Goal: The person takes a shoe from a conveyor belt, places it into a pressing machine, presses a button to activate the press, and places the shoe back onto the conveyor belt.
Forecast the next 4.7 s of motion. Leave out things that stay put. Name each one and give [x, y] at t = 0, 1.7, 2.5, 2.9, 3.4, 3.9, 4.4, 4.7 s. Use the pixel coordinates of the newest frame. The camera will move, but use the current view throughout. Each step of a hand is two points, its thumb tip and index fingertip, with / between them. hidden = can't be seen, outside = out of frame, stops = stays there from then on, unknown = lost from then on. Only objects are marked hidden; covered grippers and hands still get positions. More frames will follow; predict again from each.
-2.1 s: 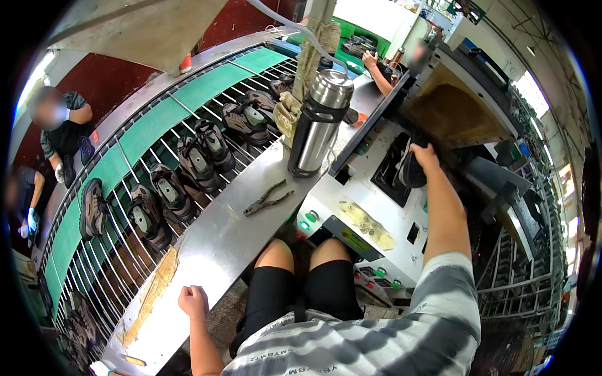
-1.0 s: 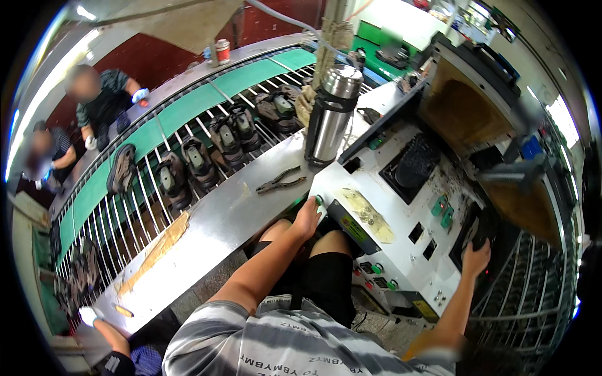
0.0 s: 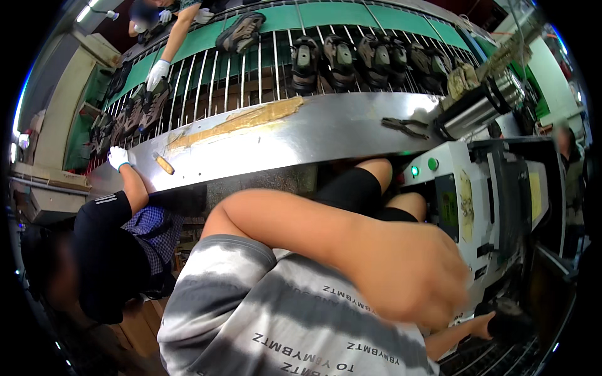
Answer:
brown and black hiking shoe: [510, 324] [269, 67] [275, 69] stops
brown and black hiking shoe: [241, 32] [241, 32] [242, 33] [245, 32] [245, 34] [230, 50] [235, 99] [303, 171]
left hand: [422, 315]/[431, 305] [278, 74]/[264, 66] [241, 59]/[232, 61] [245, 57]/[236, 60] [236, 57]/[234, 60] [210, 60]/[206, 66] [194, 81]/[176, 99] [176, 116]/[161, 145]
right hand: [494, 313]/[495, 330] [309, 131]/[309, 126] [297, 125]/[298, 123] [296, 125]/[297, 123] [292, 126]/[294, 123] [287, 123]/[290, 121] [246, 180]/[250, 162] [338, 145]/[306, 128]

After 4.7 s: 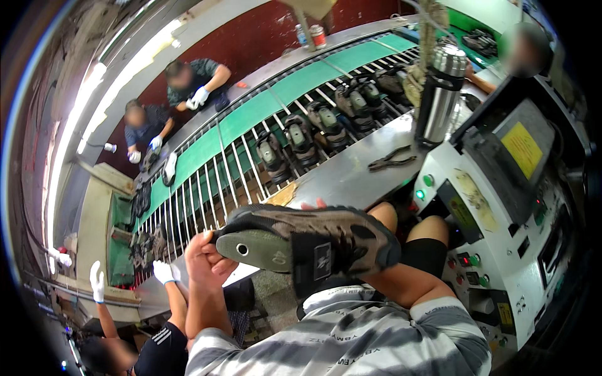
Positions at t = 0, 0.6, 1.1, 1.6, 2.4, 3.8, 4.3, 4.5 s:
brown and black hiking shoe: hidden hidden [538, 166] [538, 166] [538, 166] [511, 154] stops
brown and black hiking shoe: [309, 243] [423, 299] [552, 296] [567, 249] [565, 246] hidden hidden hidden
left hand: [203, 231]/[199, 253] [388, 226]/[410, 231] [420, 249]/[421, 252] [400, 240]/[401, 241] [435, 268]/[433, 269] [296, 245]/[297, 248] stops
right hand: [335, 209]/[303, 208] [448, 273]/[440, 252] [547, 307]/[556, 305] [573, 239]/[582, 241] [535, 312]/[537, 316] [508, 142]/[522, 140] [506, 154]/[524, 141] [504, 154]/[522, 140]

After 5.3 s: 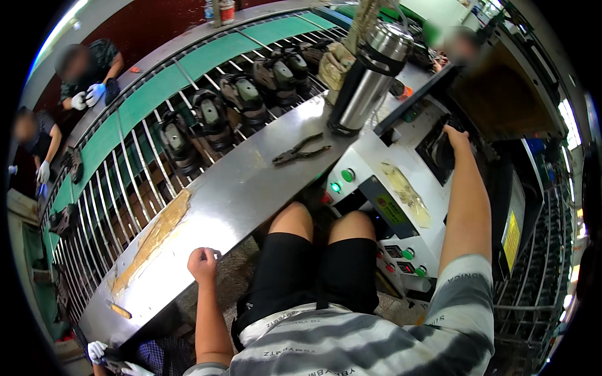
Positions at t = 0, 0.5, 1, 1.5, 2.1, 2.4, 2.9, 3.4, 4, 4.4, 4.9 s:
brown and black hiking shoe: [447, 146] [464, 162] [281, 188] [173, 246] [156, 171] [163, 155] [173, 147] stops
brown and black hiking shoe: [64, 220] [64, 220] [64, 220] [64, 220] [64, 220] [64, 220] [64, 220] [69, 214] [71, 215] [160, 221] [369, 256]
left hand: [205, 250]/[208, 254] [210, 243]/[211, 247] [254, 262]/[247, 230] [186, 272]/[162, 267] [164, 185]/[145, 191] [171, 167]/[151, 170] [73, 222]/[82, 216] [71, 212]/[76, 208] [75, 222]/[81, 218] [169, 269]/[185, 251] [306, 258]/[311, 239]
right hand: [444, 129]/[464, 131] [449, 177]/[466, 174] [309, 251]/[296, 217] [344, 272]/[339, 258] [313, 262]/[309, 252] [224, 229]/[217, 207] [217, 219]/[217, 200] [223, 224]/[225, 206] [221, 225]/[221, 209] [213, 219]/[211, 206] [407, 223]/[391, 214]

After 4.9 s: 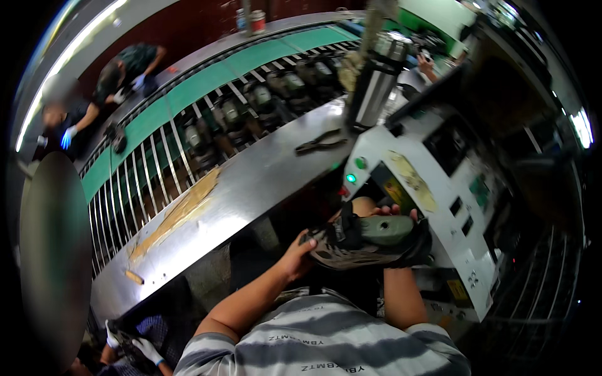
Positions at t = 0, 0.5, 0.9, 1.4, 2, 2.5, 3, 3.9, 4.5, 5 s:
brown and black hiking shoe: hidden [510, 222] [510, 222] [510, 222] [510, 222] [510, 222] [510, 221] [510, 219] [510, 222] [496, 245]
brown and black hiking shoe: [369, 241] [391, 245] [371, 183] [298, 197] [304, 194] [427, 177] [464, 137] [452, 143] [452, 143] hidden
left hand: [312, 242]/[320, 228] [356, 200]/[357, 188] [335, 195]/[347, 183] [270, 212]/[282, 196] [269, 212]/[285, 197] [363, 197]/[374, 183] [240, 209]/[243, 209] [345, 174]/[351, 175] [282, 205]/[293, 202] [321, 221]/[334, 214]
right hand: [409, 213]/[391, 202] [415, 246]/[380, 234] [403, 192]/[407, 176] [463, 144]/[471, 142] [442, 143]/[444, 138] [446, 195]/[430, 170] [470, 129]/[482, 130] [491, 205]/[505, 197] [512, 227]/[524, 239] [484, 262]/[487, 253]

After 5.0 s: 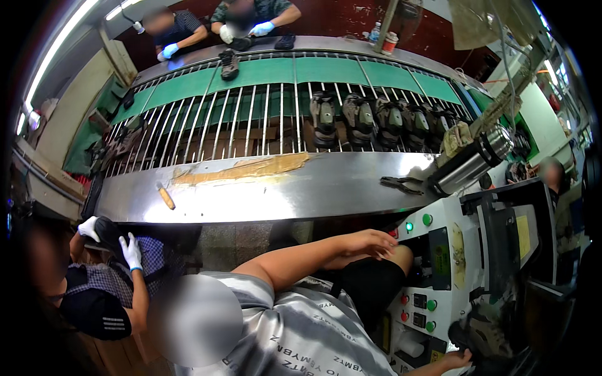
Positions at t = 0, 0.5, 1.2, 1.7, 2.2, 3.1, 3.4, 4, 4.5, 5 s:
brown and black hiking shoe: [484, 338] [301, 176] [289, 120] [290, 117] [299, 117] stops
left hand: [386, 243]/[395, 243] [281, 190]/[292, 175] [293, 115]/[282, 108] [293, 110]/[282, 106] [274, 143]/[268, 133] unknown
right hand: [470, 346]/[475, 341] [391, 258]/[390, 242] [369, 314]/[370, 316] [368, 309]/[369, 312] [367, 307]/[368, 310] [368, 313]/[368, 315] [370, 312]/[370, 314] [370, 314]/[371, 316] stops

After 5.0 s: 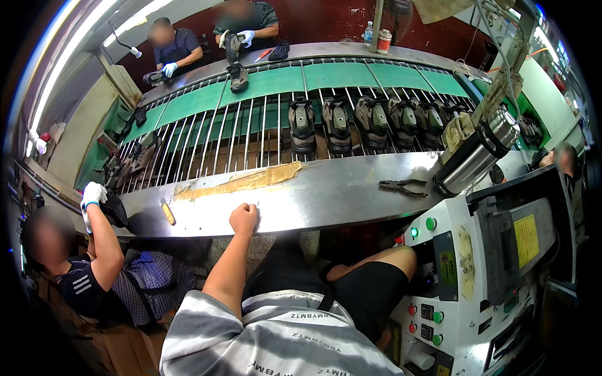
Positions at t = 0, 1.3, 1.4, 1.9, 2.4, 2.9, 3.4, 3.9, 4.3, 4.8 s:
brown and black hiking shoe: hidden [514, 240] [513, 245] [518, 265] [323, 176] [272, 160] [279, 127] stops
brown and black hiking shoe: hidden [225, 99] [225, 99] [225, 99] [225, 99] [225, 99] [225, 99] [233, 99] [209, 134] [236, 248]
left hand: [251, 205]/[250, 213] [249, 207]/[248, 216] [250, 207]/[249, 216] [258, 209]/[257, 215] [289, 210]/[297, 188] [281, 186]/[260, 172] [288, 143]/[272, 132] [244, 111]/[229, 102] [204, 143]/[209, 143] [230, 258]/[259, 250]
right hand: [382, 326]/[383, 327] [522, 225]/[537, 239] [521, 225]/[533, 243] [503, 264]/[520, 286] [351, 223]/[346, 196] [342, 226]/[339, 212] [320, 206]/[323, 197] [321, 214]/[325, 203] [316, 209]/[323, 197] [292, 246]/[286, 228]

